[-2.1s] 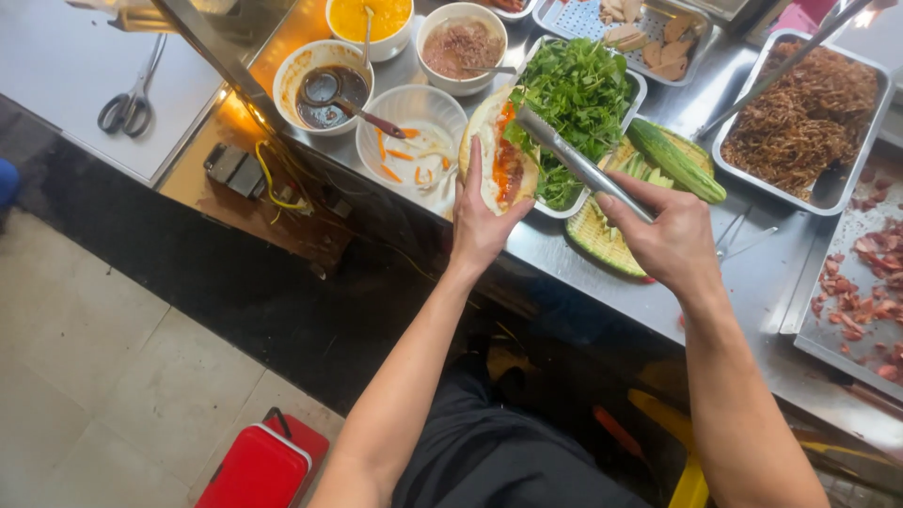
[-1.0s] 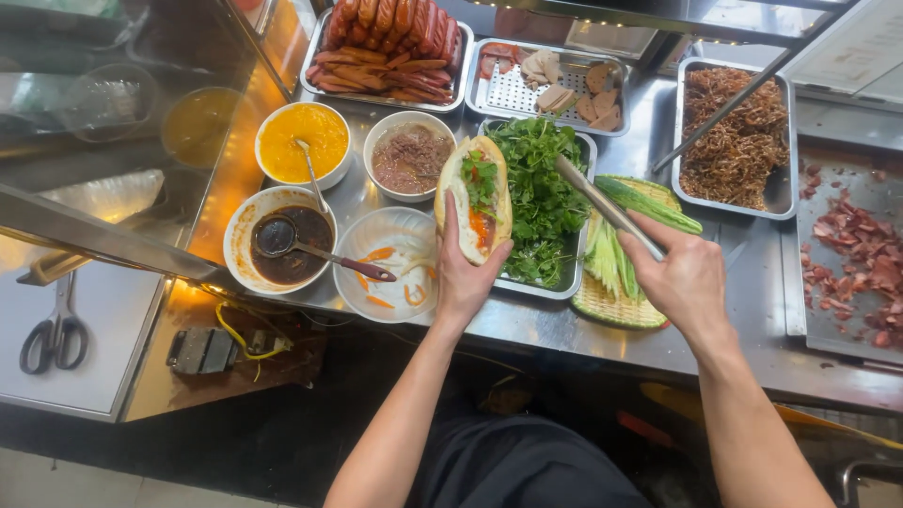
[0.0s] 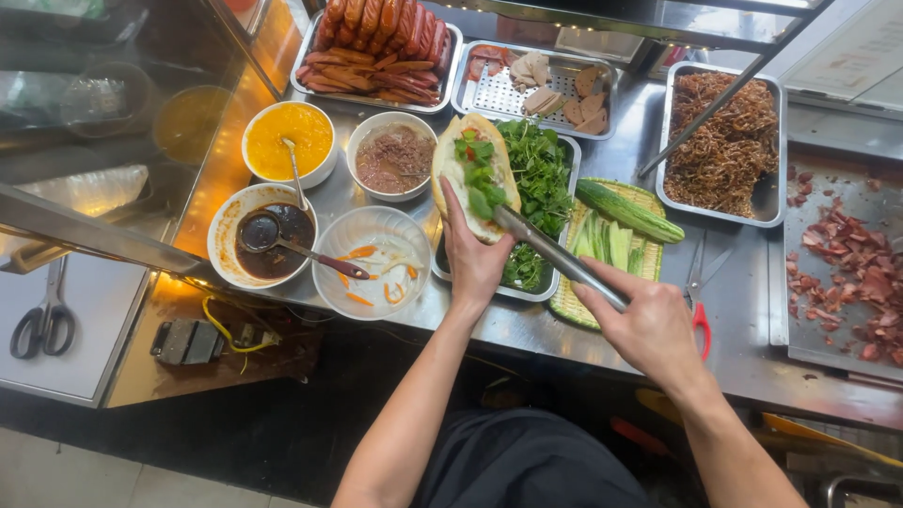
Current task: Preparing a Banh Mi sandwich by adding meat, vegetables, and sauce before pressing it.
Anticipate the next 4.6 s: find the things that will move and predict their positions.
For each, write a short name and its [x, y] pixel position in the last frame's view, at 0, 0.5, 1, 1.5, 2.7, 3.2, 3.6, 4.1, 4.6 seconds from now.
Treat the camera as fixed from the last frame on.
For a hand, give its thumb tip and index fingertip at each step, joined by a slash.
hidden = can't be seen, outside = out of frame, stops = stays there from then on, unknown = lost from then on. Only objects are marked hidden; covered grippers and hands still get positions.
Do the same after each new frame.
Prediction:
split baguette sandwich: [474, 178] [505, 176] [533, 195] [556, 201] [523, 129] [432, 117] [420, 116] [422, 103] [408, 119]
metal tongs: [559, 257] [606, 239] [646, 288] [611, 247] [591, 135] [520, 69] [521, 63] [528, 88] [521, 83]
sprig of green herbs: [473, 152] [510, 154] [539, 171] hidden hidden hidden hidden hidden hidden
tan pork roll slice: hidden hidden hidden hidden [534, 100] [431, 88] [418, 89] [418, 78] [408, 92]
left hand: [519, 232]/[440, 177] [547, 234]/[469, 168] [564, 251]/[499, 183] [582, 273]/[520, 192] [560, 184]/[488, 120] [473, 165]/[397, 114] [454, 159]/[385, 111] [457, 143]/[386, 102] [445, 161]/[377, 113]
right hand: [579, 294]/[581, 262] [620, 279]/[632, 240] [658, 316]/[665, 295] [622, 284]/[635, 256] [603, 167]/[614, 144] [522, 84]/[524, 62] [526, 82]/[525, 72] [533, 112]/[542, 98] [528, 112]/[532, 96]

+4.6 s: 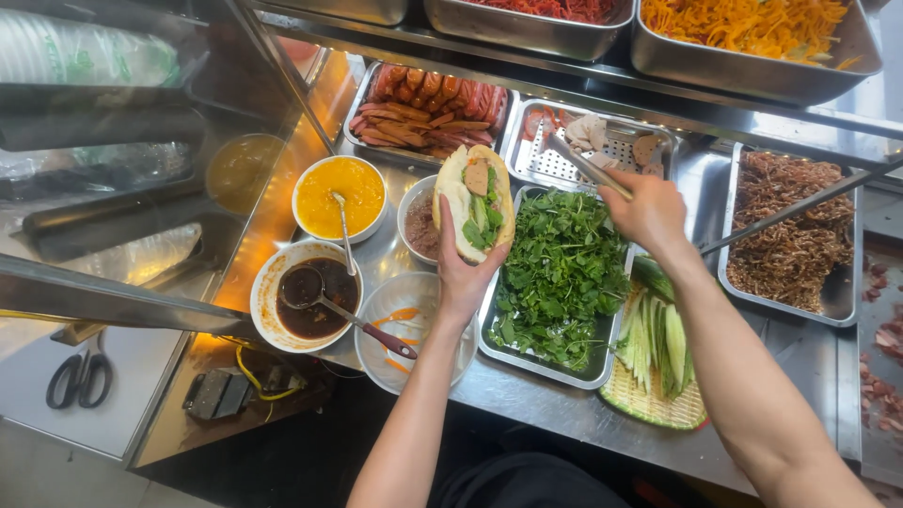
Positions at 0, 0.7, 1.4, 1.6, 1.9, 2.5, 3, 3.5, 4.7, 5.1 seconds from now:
split baguette sandwich: [473, 203] [509, 216] [509, 219] [481, 228] [400, 232] [403, 208] [566, 231] [886, 373] outside outside
metal tongs: [588, 167] [624, 188] [647, 243] [590, 214] [498, 163] [459, 247] [649, 293] outside outside outside
tan pork roll slice: [476, 176] [517, 183] [518, 188] [486, 195] [399, 199] [404, 176] hidden hidden hidden hidden
pale rectangular pork slice: hidden [604, 167] [523, 243] [488, 244] [410, 248] [423, 240] [573, 274] [882, 403] [891, 411] [893, 435]
red sausage strip: hidden hidden hidden hidden hidden [387, 196] [560, 235] [878, 368] outside outside
left hand: [508, 249]/[440, 193] [534, 267]/[470, 206] [534, 271]/[471, 202] [507, 280]/[440, 219] [443, 284]/[356, 230] [449, 256]/[366, 207] [596, 305]/[518, 229] [894, 452]/[818, 341] outside/[851, 327] outside/[868, 351]
right hand: [595, 198]/[599, 179] [634, 214]/[644, 188] [692, 269]/[670, 248] [625, 248]/[610, 211] [520, 188]/[515, 162] [478, 288]/[488, 259] [660, 343]/[676, 296] outside outside outside

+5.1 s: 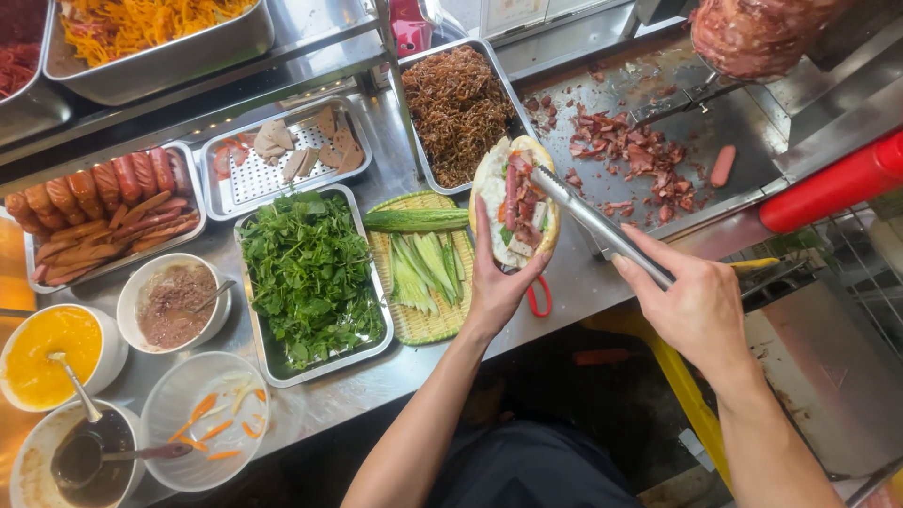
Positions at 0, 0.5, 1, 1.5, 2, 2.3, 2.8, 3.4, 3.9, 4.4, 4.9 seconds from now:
split baguette sandwich: [514, 200] [542, 196] [531, 210] [548, 217] [485, 274] [345, 338] [48, 463] [195, 342] [470, 243] [487, 223] [304, 306]
metal tongs: [598, 226] [670, 222] [619, 204] [643, 202] [471, 179] [298, 241] [85, 488] [237, 348] [603, 169] [588, 175] [375, 240]
pale rectangular pork slice: [521, 246] [547, 243] hidden hidden hidden hidden hidden [224, 346] [488, 257] [505, 235] [330, 312]
red sausage strip: [511, 192] [538, 189] [524, 201] [545, 212] [478, 274] [334, 336] [40, 474] [179, 346] [457, 240] [478, 220] [288, 307]
left hand: [546, 254]/[475, 196] [572, 252]/[499, 193] [559, 258]/[483, 205] [588, 269]/[508, 219] [537, 328]/[430, 291] [281, 410]/[238, 367] outside/[42, 435] [129, 368]/[178, 318] [423, 234]/[458, 216] [448, 215]/[478, 199] [250, 318]/[289, 268]
right hand: [620, 264]/[628, 227] [681, 252]/[689, 231] [633, 227]/[632, 207] [666, 243]/[672, 200] [505, 227]/[479, 229] [351, 291]/[321, 296] outside/[115, 484] [279, 394]/[272, 347] [616, 196]/[628, 179] [616, 198]/[619, 175] [416, 263]/[405, 219]

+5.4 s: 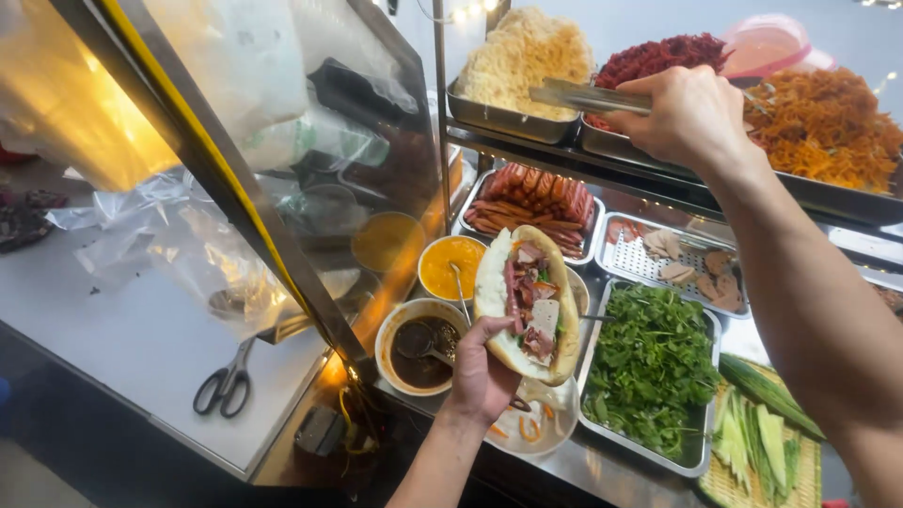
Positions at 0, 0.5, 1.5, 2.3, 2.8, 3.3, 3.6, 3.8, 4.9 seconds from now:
split baguette sandwich: [526, 303] [511, 269] [600, 251] [589, 260] [574, 265] [579, 293] [580, 306] [560, 328] [442, 377]
metal tongs: [600, 99] [625, 78] [726, 135] [699, 270] [690, 332] [696, 339] [698, 353] [689, 365] [615, 410]
pale rectangular pork slice: [543, 319] [526, 283] [614, 262] [604, 274] [589, 274] hidden hidden hidden hidden
red sausage strip: [511, 292] [497, 260] [586, 239] [576, 256] hidden hidden hidden hidden hidden
left hand: [512, 320]/[514, 319] [489, 279]/[505, 254] [581, 251]/[597, 231] [568, 266]/[586, 247] [573, 274]/[570, 249] [574, 314]/[576, 282] [573, 326]/[569, 290] [555, 351]/[549, 320] [433, 402]/[432, 360]
right hand: [601, 111]/[615, 86] [643, 101]/[648, 70] [741, 150]/[752, 128] [738, 301]/[733, 275] [732, 371]/[720, 334] [732, 382]/[723, 340] [744, 401]/[731, 349] [738, 411]/[719, 353] [652, 474]/[654, 413]

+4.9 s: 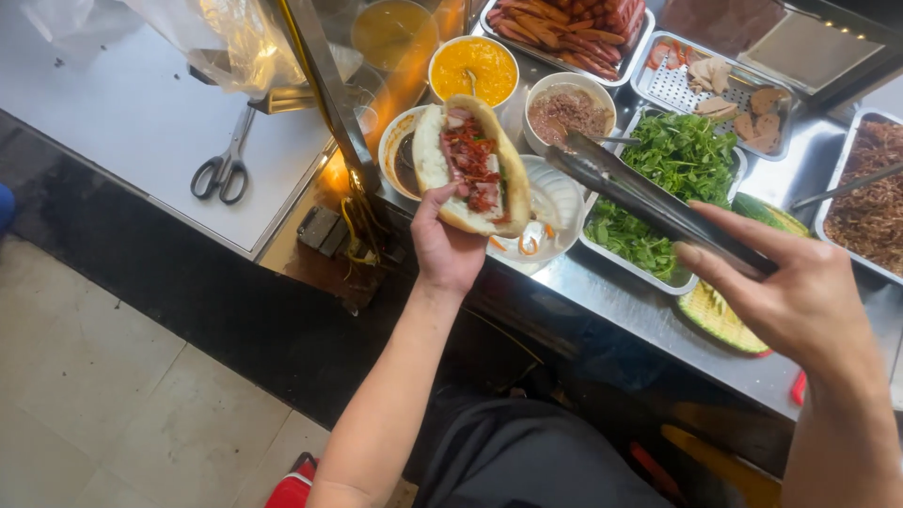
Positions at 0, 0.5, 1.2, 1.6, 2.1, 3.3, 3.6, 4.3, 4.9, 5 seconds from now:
split baguette sandwich: [470, 165] [440, 181] [439, 185] [465, 174] [465, 170] [479, 160] [485, 163] [439, 184] [476, 169] [470, 168]
metal tongs: [656, 203] [581, 212] [564, 200] [626, 159] [618, 132] [576, 192] [567, 176] [570, 189] [528, 199] [536, 188]
left hand: [459, 188]/[458, 149] [427, 196]/[424, 181] [428, 196]/[424, 180] [440, 172]/[457, 154] [428, 173]/[455, 138] [439, 165]/[466, 135] [443, 172]/[470, 141] [404, 182]/[419, 165] [448, 174]/[465, 147] [441, 177]/[457, 148]
right hand: [684, 261]/[697, 210] [606, 221]/[603, 206] [586, 223]/[581, 202] [665, 210]/[655, 177] [640, 189]/[646, 153] [604, 259]/[605, 215] [586, 251]/[591, 204] [594, 233]/[592, 206] [571, 250]/[573, 218] [579, 246]/[579, 212]

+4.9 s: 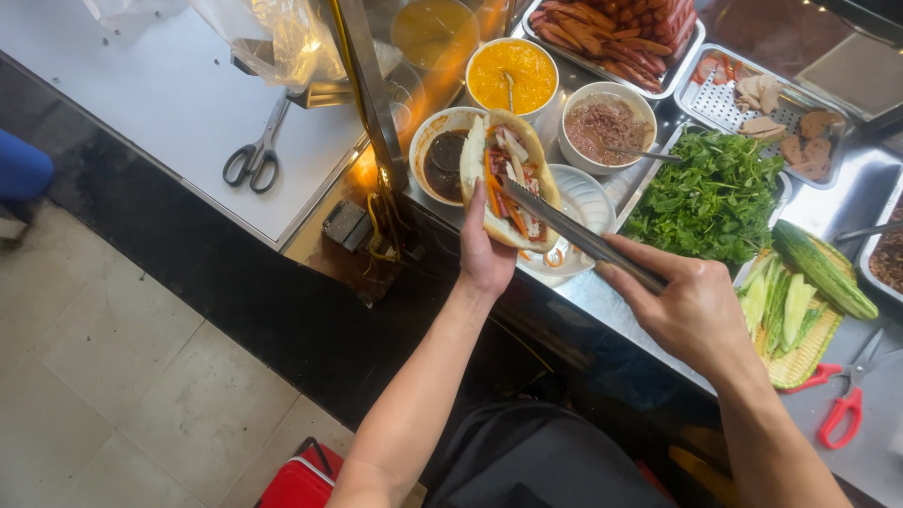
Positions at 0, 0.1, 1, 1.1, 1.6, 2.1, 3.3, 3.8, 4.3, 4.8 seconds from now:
split baguette sandwich: [508, 179] [502, 178] [417, 219] [412, 224] [406, 227] [423, 197] [437, 151] [423, 200] [471, 162] [500, 142]
metal tongs: [581, 236] [591, 226] [536, 233] [514, 228] [514, 228] [514, 228] [514, 228] [514, 228] [564, 224] [508, 137]
sauce ladle with dark red handle: [449, 155] [449, 155] [449, 155] [444, 187] [445, 155] [490, 135] [576, 175] [508, 178] [535, 224] [535, 224]
left hand: [479, 183]/[498, 156] [473, 185]/[490, 156] [413, 267]/[403, 206] [409, 271]/[400, 209] [399, 272]/[397, 213] [414, 238]/[419, 183] [429, 189]/[429, 139] [357, 204]/[406, 181] [420, 142]/[468, 123] [458, 132]/[498, 109]
right hand: [602, 273]/[606, 240] [611, 269]/[613, 234] [538, 259]/[562, 194] [531, 212]/[556, 180] [543, 161]/[541, 148] [631, 140]/[623, 133] [708, 265]/[712, 236] [536, 211]/[541, 193] [592, 268]/[605, 239] [569, 239]/[583, 194]

